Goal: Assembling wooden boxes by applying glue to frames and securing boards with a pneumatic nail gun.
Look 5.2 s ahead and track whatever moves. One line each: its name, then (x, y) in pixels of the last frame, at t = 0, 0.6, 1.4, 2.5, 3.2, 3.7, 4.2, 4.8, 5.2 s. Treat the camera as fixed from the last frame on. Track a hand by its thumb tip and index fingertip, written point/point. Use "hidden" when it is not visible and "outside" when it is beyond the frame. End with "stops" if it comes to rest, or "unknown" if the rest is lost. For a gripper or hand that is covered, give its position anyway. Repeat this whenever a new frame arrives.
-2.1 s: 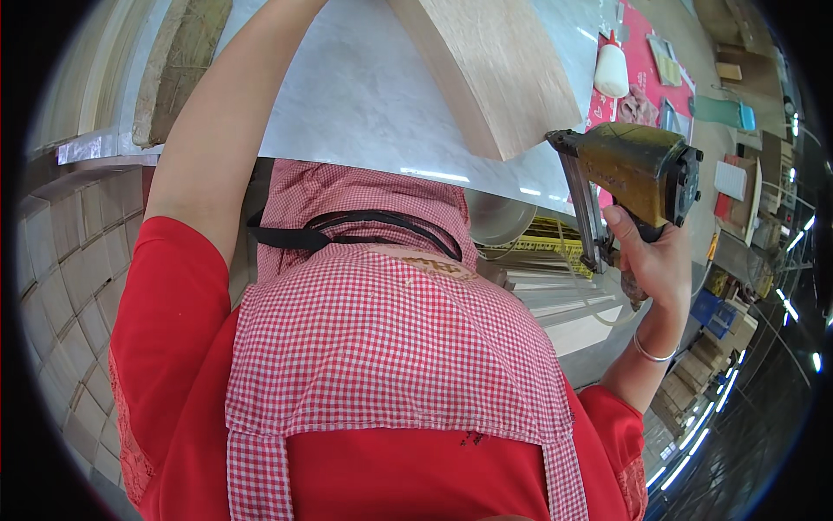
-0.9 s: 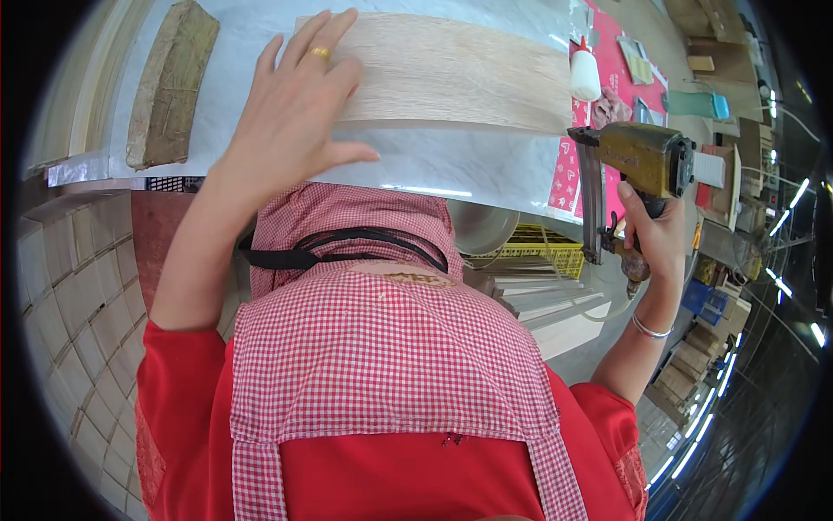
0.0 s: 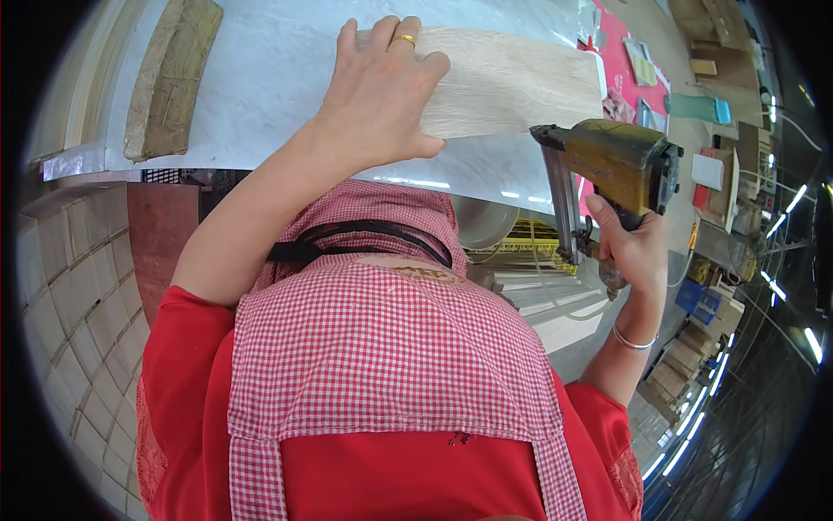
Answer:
open wooden box: (482, 82) (485, 84) (464, 82) (446, 65) (445, 61) (446, 65) (328, 36) (338, 24) hidden
yellow pneumatic nail gun: (616, 165) (610, 171) (531, 180) (516, 111) (505, 98) (680, 154) (624, 163) stops
left hand: (423, 129)/(427, 66) (429, 132)/(427, 65) (401, 148)/(396, 47) (409, 150)/(365, 31) (410, 154)/(366, 34) (394, 131)/(323, 27) (247, 162)/(291, 175) (306, 155)/(299, 148) unknown
right hand: (594, 192)/(600, 194) (579, 198)/(585, 198) (494, 235)/(516, 195) (485, 165)/(505, 152) (467, 156)/(492, 144) (648, 172)/(652, 172) (611, 183)/(632, 177) (511, 125)/(525, 107) (470, 104)/(479, 96)

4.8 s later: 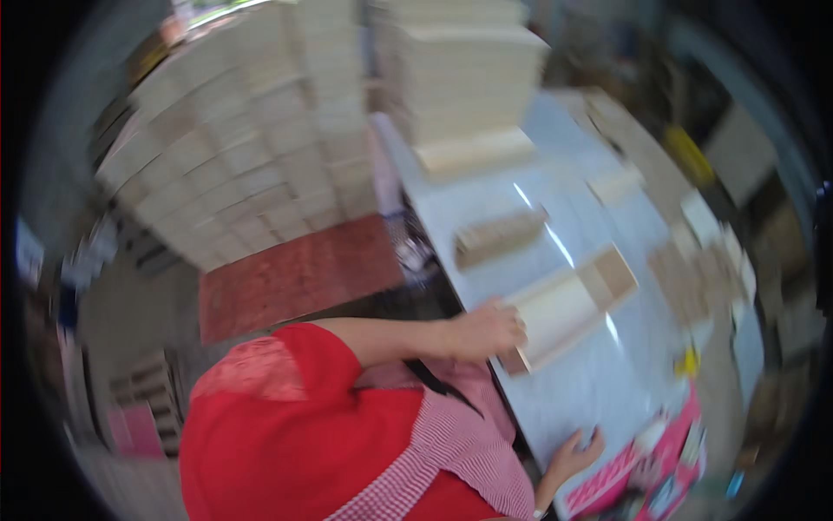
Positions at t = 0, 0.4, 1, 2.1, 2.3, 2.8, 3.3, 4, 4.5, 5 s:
open wooden box: (568, 310) (313, 1) (115, 118) hidden hidden hidden hidden hidden hidden hidden
stack of small wooden boards: (670, 270) (670, 270) (670, 270) (670, 270) (670, 270) (670, 270) (671, 250) (670, 245) (662, 244) (615, 298)
left hand: (504, 347)/(507, 341) (279, 124)/(284, 94) (114, 125)/(105, 103) unknown
right hand: (582, 435)/(598, 431) (574, 408)/(581, 407) (559, 375)/(568, 372) (559, 419)/(572, 413) (557, 419)/(572, 413) (602, 351)/(623, 343) (639, 268)/(652, 273) (646, 260)/(664, 268) (659, 265)/(654, 269) (627, 308)/(638, 306)

